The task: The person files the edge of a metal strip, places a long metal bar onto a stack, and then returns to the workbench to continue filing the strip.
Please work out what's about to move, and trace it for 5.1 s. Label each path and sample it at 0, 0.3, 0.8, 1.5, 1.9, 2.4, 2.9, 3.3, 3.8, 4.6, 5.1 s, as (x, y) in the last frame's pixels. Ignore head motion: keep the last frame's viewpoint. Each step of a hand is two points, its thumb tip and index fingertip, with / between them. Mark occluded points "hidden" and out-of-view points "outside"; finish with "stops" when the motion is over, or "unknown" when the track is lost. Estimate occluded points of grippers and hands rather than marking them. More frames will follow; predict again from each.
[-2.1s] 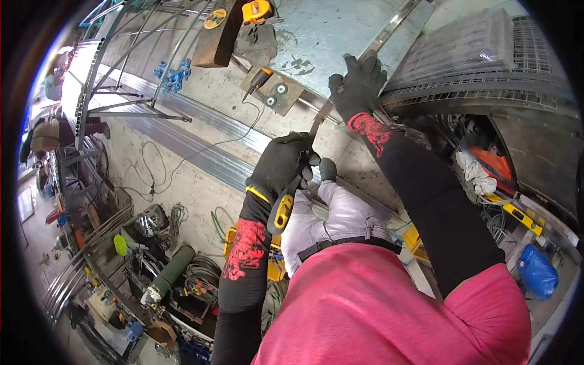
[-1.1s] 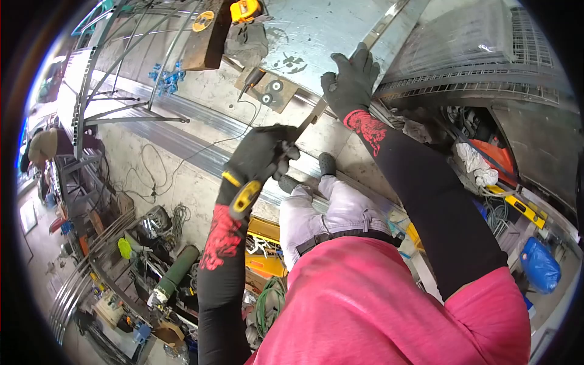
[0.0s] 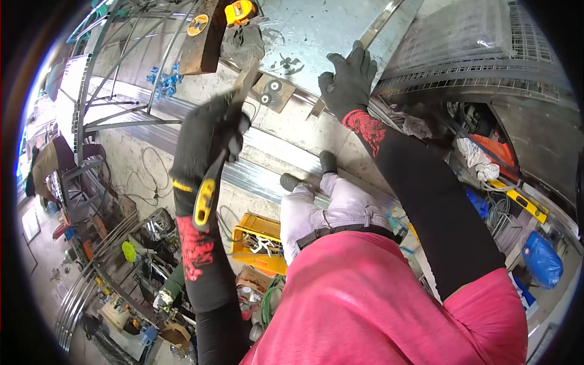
flat file with yellow-black handle: (224, 146) (292, 179) (299, 177) (299, 169) (297, 164) (300, 162) (301, 165) (299, 166) (299, 163) (299, 166) (304, 168)
left hand: (240, 111)/(254, 105) (295, 167)/(304, 157) (303, 160)/(313, 148) (301, 153)/(312, 138) (303, 151)/(314, 144) (304, 151)/(315, 143) (306, 149)/(314, 140) (303, 151)/(310, 147) (304, 149)/(312, 139) (304, 155)/(309, 149) (308, 148)/(313, 145)

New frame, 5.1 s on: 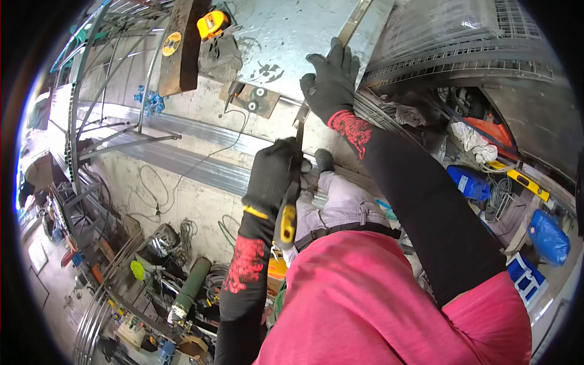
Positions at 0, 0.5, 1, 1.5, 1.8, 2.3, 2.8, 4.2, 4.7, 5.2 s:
flat file with yellow-black handle: (294, 178) (263, 183) (254, 250) (243, 262) (220, 266) (200, 254) (208, 263) (162, 319) (168, 331) (190, 325)
square steel tube: (346, 35) (345, 33) (344, 34) (337, 53) (304, 84) (265, 119) (233, 174) (218, 247) (226, 286) (283, 263)
left hand: (295, 158)/(301, 153) (268, 162)/(275, 148) (249, 240)/(257, 238) (248, 262)/(250, 259) (223, 263)/(226, 261) (212, 261)/(199, 248) (214, 266)/(208, 261) (170, 328)/(157, 304) (199, 343)/(184, 326) (164, 323)/(165, 310)
right hand: (310, 74)/(313, 57) (311, 76)/(311, 57) (311, 75)/(312, 58) (287, 108)/(295, 91) (265, 171)/(278, 149) (228, 167)/(224, 168) (223, 161)/(220, 171) (219, 254)/(214, 256) (248, 246)/(241, 245) (231, 298)/(216, 298)

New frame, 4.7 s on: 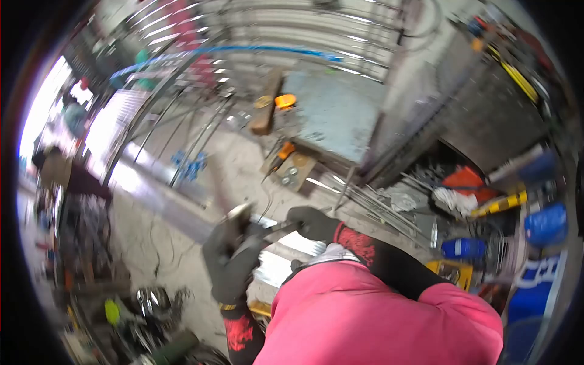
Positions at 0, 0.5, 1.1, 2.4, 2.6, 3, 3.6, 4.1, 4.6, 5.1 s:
flat file with yellow-black handle: (226, 212) (196, 309) (271, 239) (313, 211) (315, 207) (317, 201) (317, 189) (315, 193) (311, 183) (313, 188)
square steel tube: (285, 225) (339, 200) (336, 140) (345, 129) (345, 127) (344, 129) (344, 128) (346, 127) (349, 123) (346, 127)
left hand: (253, 238)/(245, 218) (164, 290)/(172, 280) (276, 233)/(277, 232) (315, 207)/(311, 209) (318, 203)/(313, 205) (319, 196)/(315, 197) (320, 190)/(316, 194) (319, 190)/(316, 193) (319, 175)/(314, 173) (316, 186)/(313, 188)
right hand: (296, 227)/(291, 224) (284, 243)/(268, 241) (314, 179)/(305, 173) (332, 148)/(336, 134) (331, 146)/(336, 132) (331, 144)/(336, 131) (332, 144)/(336, 131) (333, 143)/(338, 130) (336, 141)/(346, 126) (331, 142)/(342, 128)

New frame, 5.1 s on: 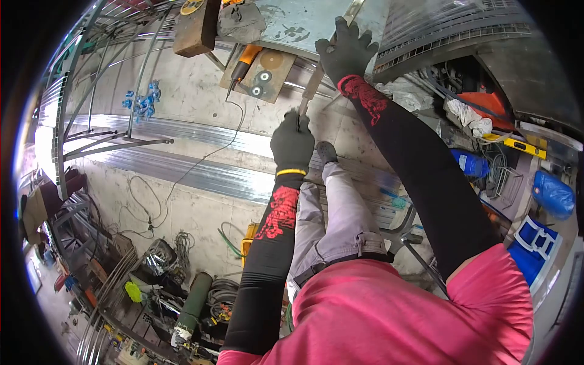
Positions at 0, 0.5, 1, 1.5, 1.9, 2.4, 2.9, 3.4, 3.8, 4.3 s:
flat file with yellow-black handle: (299, 120) (300, 111) (293, 130) (297, 135) (296, 129) (298, 104) (298, 137) (299, 136) (297, 132) (297, 107)
left hand: (304, 118)/(298, 119) (304, 112)/(299, 113) (297, 127)/(293, 124) (301, 125)/(296, 123) (301, 122)/(295, 120) (303, 106)/(296, 105) (302, 130)/(297, 127) (302, 127)/(299, 128) (302, 124)/(294, 122) (303, 109)/(297, 112)

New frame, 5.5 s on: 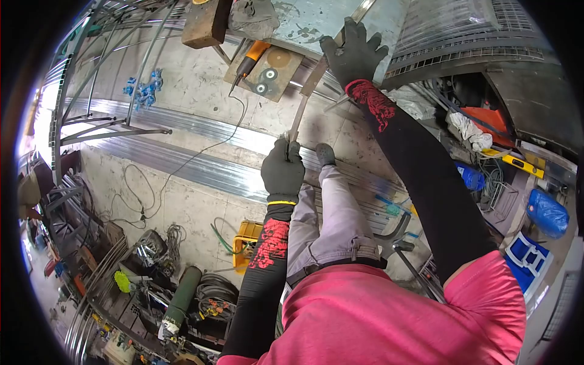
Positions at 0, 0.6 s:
flat file with yellow-black handle: (290, 143) (295, 113)
left hand: (295, 141)/(289, 136) (299, 117)/(292, 115)

